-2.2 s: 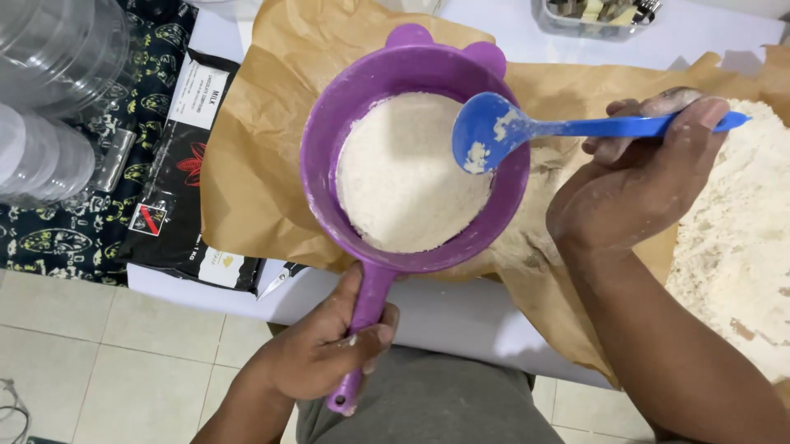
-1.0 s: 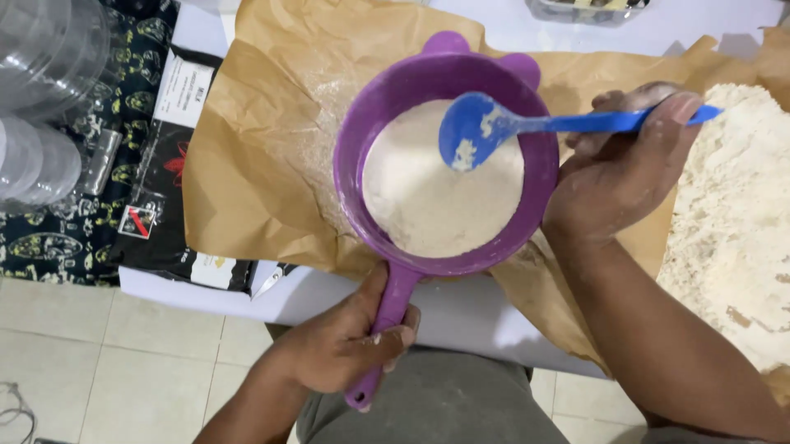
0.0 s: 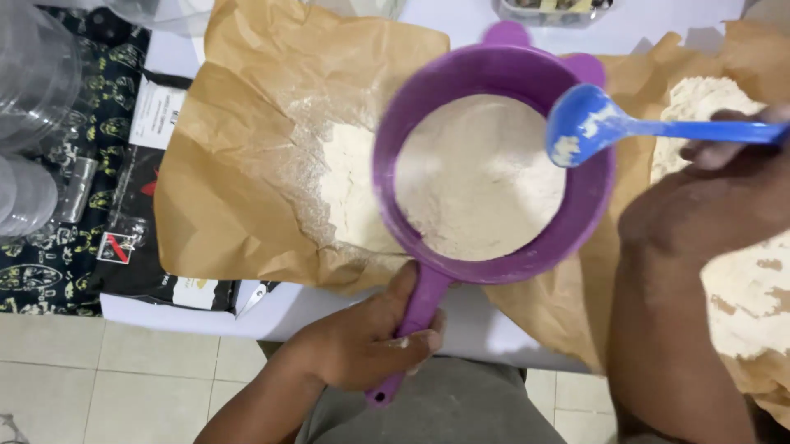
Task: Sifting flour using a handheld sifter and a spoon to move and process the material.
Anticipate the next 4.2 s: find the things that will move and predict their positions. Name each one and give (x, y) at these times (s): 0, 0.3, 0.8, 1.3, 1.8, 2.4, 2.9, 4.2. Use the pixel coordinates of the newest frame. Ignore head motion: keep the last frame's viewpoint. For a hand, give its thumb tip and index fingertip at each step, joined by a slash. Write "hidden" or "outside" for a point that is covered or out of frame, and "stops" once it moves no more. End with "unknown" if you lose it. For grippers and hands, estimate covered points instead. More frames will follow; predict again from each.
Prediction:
purple plastic sifter: (489, 176) (518, 175) (478, 162) (500, 170) (479, 171) (472, 180) (449, 170) (481, 166)
blue plastic spoon: (658, 130) (667, 126) (650, 139) (635, 128) (605, 117) (615, 133) (632, 126) (619, 124)
left hand: (438, 343)/(454, 294) (451, 350)/(469, 291) (439, 317)/(455, 257) (444, 324)/(463, 264) (434, 334)/(442, 291) (426, 339)/(438, 262) (422, 338)/(440, 268) (446, 327)/(453, 282)
right hand: outside/(753, 124) outside/(748, 121) outside/(754, 140) outside/(743, 154) (734, 126)/(739, 135) outside/(727, 140) (762, 155)/(718, 124) (773, 142)/(705, 153)

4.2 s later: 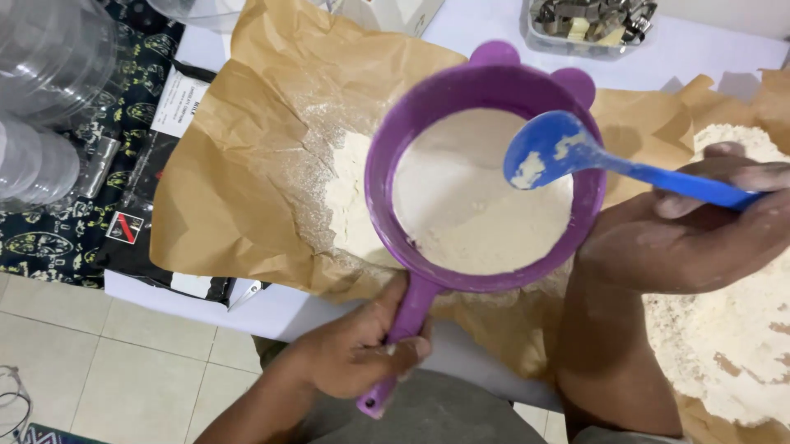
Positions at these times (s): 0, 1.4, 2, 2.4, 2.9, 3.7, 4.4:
purple plastic sifter: (483, 191) (456, 198) (449, 193) (458, 202) (439, 185) (442, 192) (469, 199)
blue plastic spoon: (626, 168) (583, 178) (598, 175) (602, 171) (642, 165) (614, 155) (612, 160)
left hand: (427, 349)/(440, 303) (401, 348)/(412, 319) (391, 350)/(419, 291) (402, 368)/(425, 307) (389, 361)/(407, 271) (393, 370)/(395, 281) (402, 357)/(419, 310)
right hand: (783, 209)/(712, 209) (717, 197)/(720, 166) (728, 203)/(713, 185) (749, 210)/(705, 182) (785, 189)/(731, 188) (759, 188)/(709, 159) (769, 182)/(718, 160)

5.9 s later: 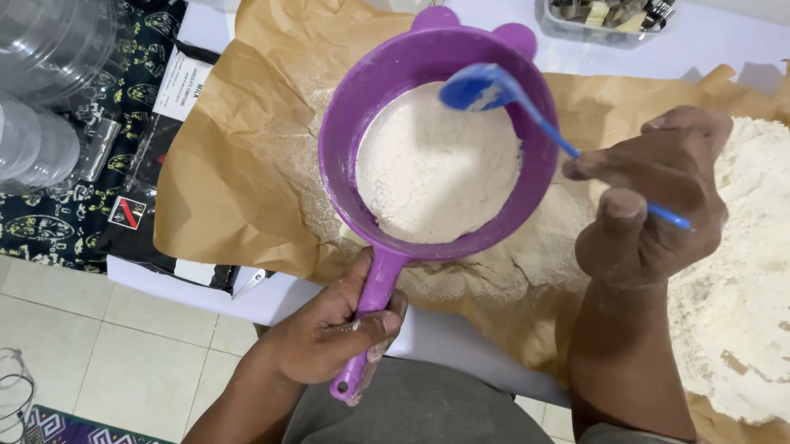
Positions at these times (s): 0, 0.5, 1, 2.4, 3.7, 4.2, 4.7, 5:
purple plastic sifter: (437, 160) (452, 177) (460, 188) (463, 190) (447, 175) (440, 172) (483, 191) (466, 177)
blue plastic spoon: (543, 123) (628, 128) (651, 122) (660, 119) (652, 139) (659, 143) (636, 161) (646, 153)
left hand: (393, 319)/(414, 260) (417, 355)/(429, 313) (421, 366)/(440, 308) (429, 365)/(446, 311) (432, 356)/(440, 313) (406, 342)/(416, 306) (418, 358)/(429, 281) (424, 362)/(443, 297)
right hand: (617, 186)/(600, 177) (778, 204)/(719, 195) outside/(759, 151) (787, 215)/(743, 182) outside/(728, 209) outside/(717, 216) outside/(713, 232) outside/(716, 224)

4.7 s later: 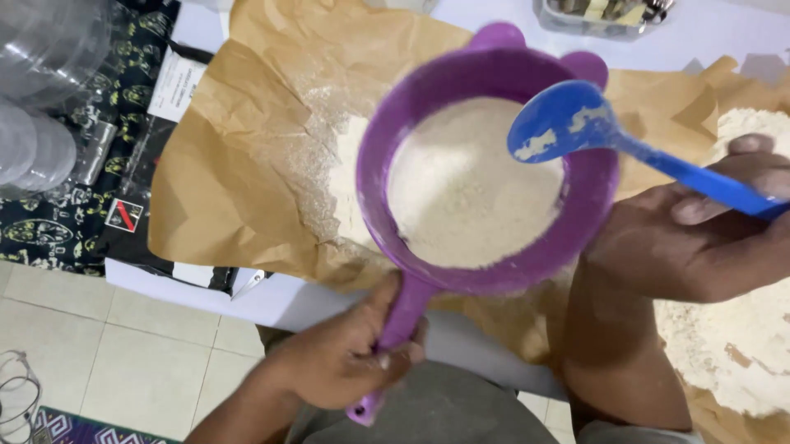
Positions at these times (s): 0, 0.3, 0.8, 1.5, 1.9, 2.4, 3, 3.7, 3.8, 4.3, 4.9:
purple plastic sifter: (483, 184) (464, 170) (466, 186) (448, 171) (460, 181) (458, 184) (435, 177) (461, 167) (432, 161) (417, 166) (461, 176)
blue plastic spoon: (638, 150) (648, 143) (627, 156) (636, 151) (614, 155) (604, 160) (609, 150) (594, 155) (608, 152) (623, 154) (604, 157)
left hand: (418, 353)/(428, 276) (424, 357)/(442, 292) (423, 359)/(436, 311) (427, 351)/(443, 299) (415, 355)/(434, 277) (406, 359)/(424, 300) (417, 357)/(434, 298) (421, 341)/(430, 296) (421, 348)/(424, 322) (407, 346)/(408, 319) (433, 352)/(445, 303)
right hand: outside/(718, 222) outside/(721, 215) outside/(724, 218) outside/(724, 209) (787, 215)/(724, 194) (778, 216)/(704, 213) (760, 205)/(689, 202) (733, 201)/(699, 202) (756, 204)/(689, 204) (763, 210)/(704, 192) (762, 221)/(690, 214)

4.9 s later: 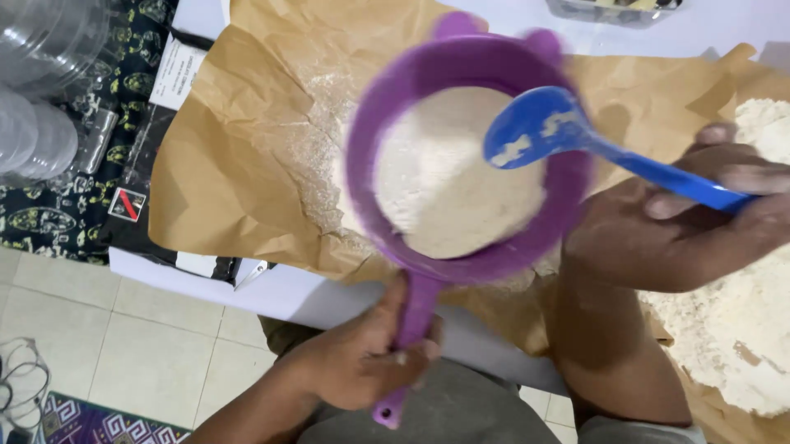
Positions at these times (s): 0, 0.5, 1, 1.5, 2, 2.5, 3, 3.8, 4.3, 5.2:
purple plastic sifter: (465, 173) (435, 159) (431, 157) (447, 168) (453, 171) (456, 175) (461, 179) (456, 170) (455, 181) (416, 147)
blue plastic spoon: (614, 154) (641, 155) (623, 161) (604, 172) (593, 169) (592, 178) (594, 174) (611, 162) (588, 172) (616, 154)
left hand: (436, 351)/(449, 301) (427, 344)/(435, 310) (415, 335)/(419, 304) (419, 343)/(422, 308) (420, 340)/(431, 297) (432, 338)/(440, 293) (442, 348)/(441, 316) (427, 341)/(433, 290) (441, 337)/(439, 308) (441, 323)/(434, 287)
right hand: (779, 221)/(702, 213) outside/(723, 208) (785, 218)/(722, 193) (769, 219)/(700, 204) (758, 216)/(707, 190) (740, 203)/(711, 203) (774, 203)/(704, 199) (784, 195)/(711, 192) (732, 195)/(709, 168) (776, 181)/(714, 163)

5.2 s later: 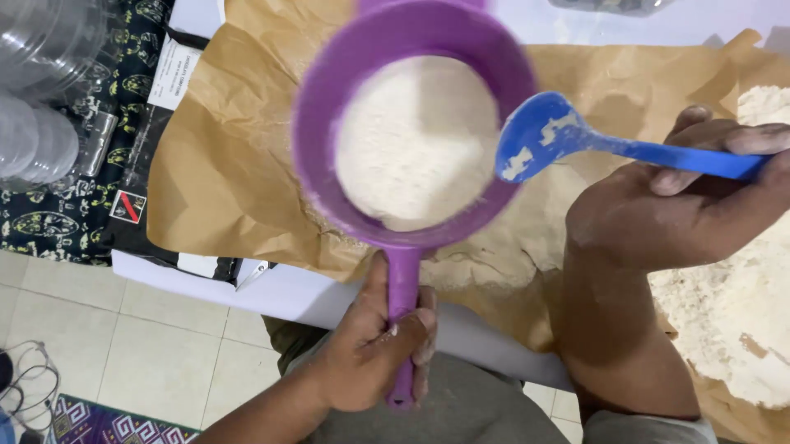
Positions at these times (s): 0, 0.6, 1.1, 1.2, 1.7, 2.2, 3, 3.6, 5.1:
purple plastic sifter: (416, 142) (432, 152) (443, 164) (459, 172) (470, 173) (450, 174) (436, 155) (453, 167) (457, 167)
blue plastic spoon: (620, 147) (613, 145) (612, 142) (604, 153) (611, 154) (589, 161) (598, 150) (597, 152) (574, 147)
left hand: (443, 320)/(435, 283) (454, 330)/(449, 298) (456, 336)/(449, 314) (455, 334)/(446, 317) (453, 336)/(448, 313) (448, 328)/(436, 317) (434, 329)/(435, 287) (450, 336)/(447, 309) (439, 333)/(436, 304)
right hand: (785, 173)/(720, 155) (719, 169)/(740, 145) (763, 171)/(702, 149) (769, 177)/(701, 157) (785, 181)/(715, 158) (764, 192)/(696, 184) (761, 176)/(692, 175) (761, 186)/(698, 164) (643, 160)/(732, 149)

